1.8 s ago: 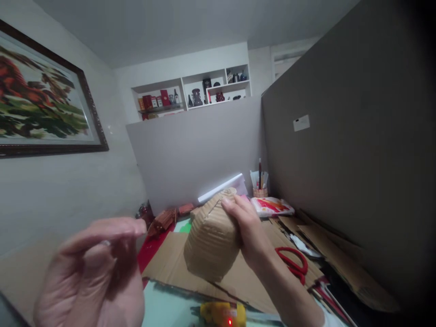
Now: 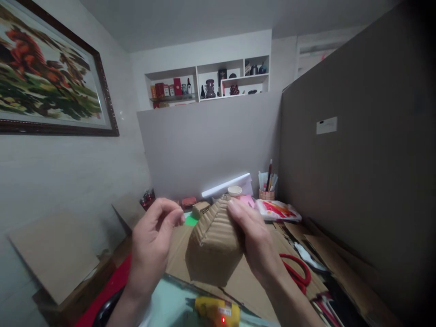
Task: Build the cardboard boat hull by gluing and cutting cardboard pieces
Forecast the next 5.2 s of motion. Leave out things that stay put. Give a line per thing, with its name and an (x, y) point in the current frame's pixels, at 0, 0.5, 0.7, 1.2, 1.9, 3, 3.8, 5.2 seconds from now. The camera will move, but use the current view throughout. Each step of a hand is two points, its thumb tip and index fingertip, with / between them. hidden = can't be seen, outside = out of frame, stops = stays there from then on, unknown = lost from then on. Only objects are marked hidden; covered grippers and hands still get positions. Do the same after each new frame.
cardboard boat hull: (215, 242) (201, 258) (203, 260) (215, 264) (205, 246) (203, 242) (206, 229) outside
left hand: (179, 208)/(181, 221) (189, 207)/(194, 214) (186, 206)/(186, 224) (190, 216)/(194, 226) (195, 218)/(193, 220) (205, 231)/(197, 231) (200, 221)/(197, 229) outside/(177, 325)
right hand: (230, 199)/(234, 223) (213, 215)/(219, 235) (211, 216)/(215, 234) (215, 212)/(218, 234) (207, 227)/(214, 242) (200, 241)/(212, 247) (194, 231)/(198, 224) outside

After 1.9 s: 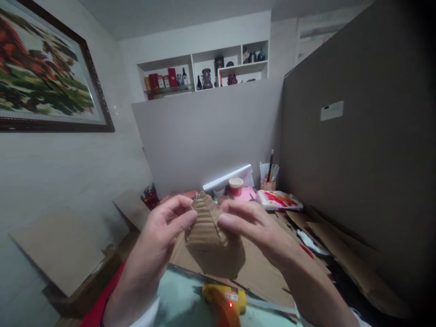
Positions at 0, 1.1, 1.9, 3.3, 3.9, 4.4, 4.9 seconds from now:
cardboard boat hull: (213, 236) (210, 233) (213, 220) (191, 321) outside outside outside
left hand: (201, 209)/(198, 211) (212, 221)/(204, 222) (206, 212)/(203, 220) (187, 324)/(187, 312) outside unknown
right hand: (214, 217)/(221, 232) (207, 232)/(220, 237) (201, 222)/(204, 215) outside outside outside outside

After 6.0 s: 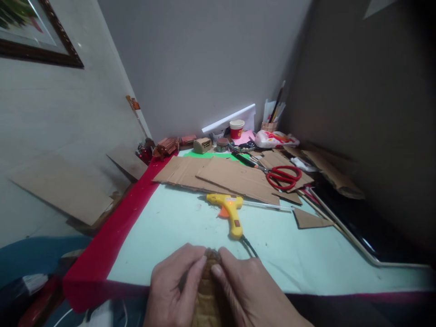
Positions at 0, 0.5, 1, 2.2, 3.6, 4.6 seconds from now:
cardboard boat hull: (210, 298) (208, 271) (207, 251) (183, 261) (201, 247) (182, 257)
red-handled scissors: (274, 174) (274, 174) (274, 171) (266, 184) (240, 225) (256, 229)
right hand: (211, 264)/(213, 283) (228, 256)/(225, 249) (279, 179)/(283, 188) (258, 191)/(251, 174) (240, 250)/(227, 221) (243, 232)/(240, 233)

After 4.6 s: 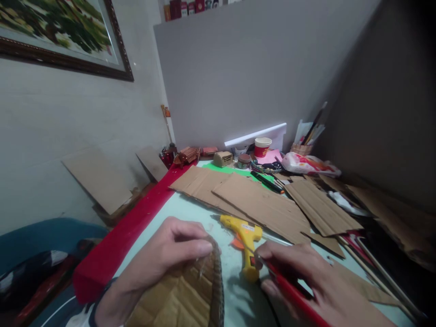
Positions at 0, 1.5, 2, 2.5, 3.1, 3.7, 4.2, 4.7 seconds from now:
cardboard boat hull: (187, 295) (223, 283) (218, 271) (220, 280) (221, 288) (217, 275) (215, 284) (221, 280)
red-handled scissors: (281, 282) (317, 216) stops
left hand: (217, 249)/(211, 265) (210, 218)/(209, 210) (216, 224)/(218, 223) (212, 234)/(215, 248) (213, 245)/(211, 228) (204, 229)/(200, 214) (209, 234)/(208, 244) (213, 231)/(210, 226)
right hand: (262, 278)/(257, 277) (250, 221)/(246, 216) (223, 225)/(227, 236) (226, 237)/(225, 250) (224, 230)/(228, 249) (224, 223)/(221, 215) (219, 240)/(223, 256) (224, 233)/(227, 248)

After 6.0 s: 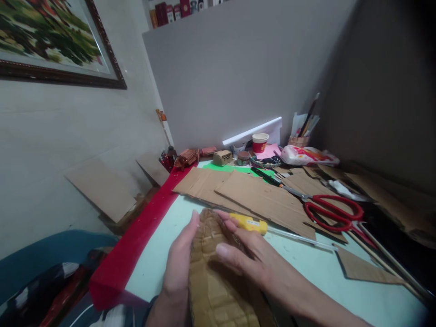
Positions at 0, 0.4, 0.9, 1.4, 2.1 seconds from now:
cardboard boat hull: (218, 280) (212, 262) (229, 227) (187, 224) (189, 232)
left hand: (200, 205)/(226, 212) (182, 201)/(206, 194) (209, 212)/(211, 203) unknown
right hand: (214, 243)/(206, 224) (208, 261)/(205, 215) (238, 212)/(234, 192) (232, 224)/(226, 244) (218, 288)/(205, 234)

